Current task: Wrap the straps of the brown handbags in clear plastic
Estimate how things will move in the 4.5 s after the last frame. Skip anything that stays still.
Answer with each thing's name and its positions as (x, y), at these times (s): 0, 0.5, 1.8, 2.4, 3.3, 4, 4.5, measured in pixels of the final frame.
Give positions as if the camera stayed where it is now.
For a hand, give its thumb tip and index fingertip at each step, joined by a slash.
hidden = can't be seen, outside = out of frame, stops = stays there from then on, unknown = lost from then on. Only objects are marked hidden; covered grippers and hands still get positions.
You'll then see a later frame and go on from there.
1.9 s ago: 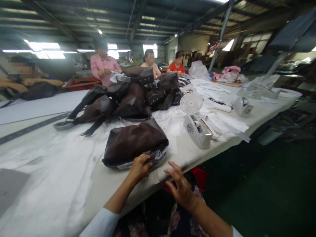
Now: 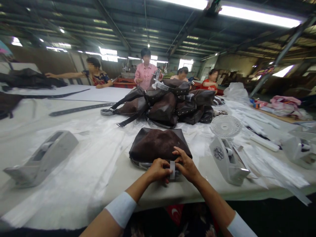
left hand: (172, 172)/(174, 170) (173, 172)/(172, 168) (172, 175)/(173, 171) (172, 176)/(173, 173) (172, 177)/(172, 173) (175, 178)/(174, 172) (176, 175)/(176, 173)
right hand: (178, 164)/(175, 148) (177, 164)/(176, 148) (180, 175)/(175, 157) (176, 175)/(172, 161) (174, 177)/(174, 186) (173, 176)/(175, 186) (177, 181)/(178, 186)

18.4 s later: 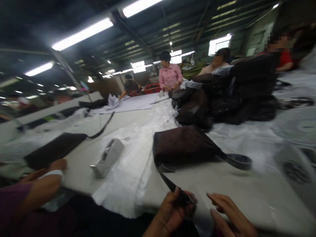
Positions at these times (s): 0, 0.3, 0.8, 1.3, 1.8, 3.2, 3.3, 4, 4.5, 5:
clear plastic sleeve: (201, 214) (203, 214) (210, 223) outside outside outside outside outside outside outside
left hand: (180, 188)/(189, 196) (184, 194)/(191, 202) (183, 212)/(184, 202) (187, 198)/(182, 191) (191, 200)/(186, 192) (183, 201)/(190, 206) (184, 202)/(189, 207) (187, 209)/(190, 209) (186, 212)/(188, 210) (187, 215)/(188, 214)
right hand: (211, 210)/(205, 196) (206, 204)/(202, 208) (214, 226)/(220, 233) (212, 234)/outside (208, 228)/outside (203, 214)/(203, 226) (202, 215)/(202, 227) (202, 217)/(200, 224) (201, 221)/(196, 210) (199, 226)/(195, 217)

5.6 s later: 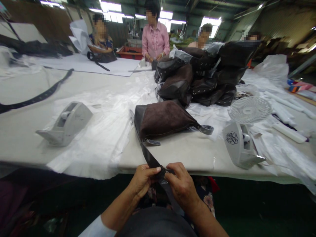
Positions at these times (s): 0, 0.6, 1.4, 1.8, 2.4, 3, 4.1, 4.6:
clear plastic sleeve: (171, 196) (170, 198) (171, 195) (169, 195) (168, 196) (168, 201) (176, 206) (175, 195)
left hand: (162, 169)/(162, 169) (162, 172)/(163, 170) (163, 175)/(163, 171) (162, 175)/(162, 170) (162, 176)/(162, 173) (159, 183)/(159, 180) (158, 183)/(158, 176) (160, 181)/(160, 176)
right hand: (170, 175)/(164, 178) (168, 177)/(164, 177) (170, 173)/(170, 180) (169, 176)/(165, 175) (165, 177)/(164, 181) (163, 178)/(163, 180) (167, 183)/(163, 183) (168, 175)/(167, 180)

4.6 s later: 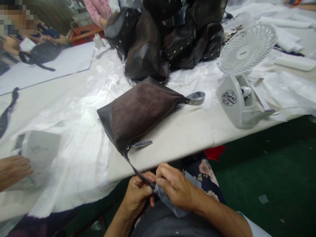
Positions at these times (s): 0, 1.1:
brown handbag with buckle strap: (137, 112) (128, 132)
left hand: (153, 189)/(153, 181) (76, 227)/(105, 209)

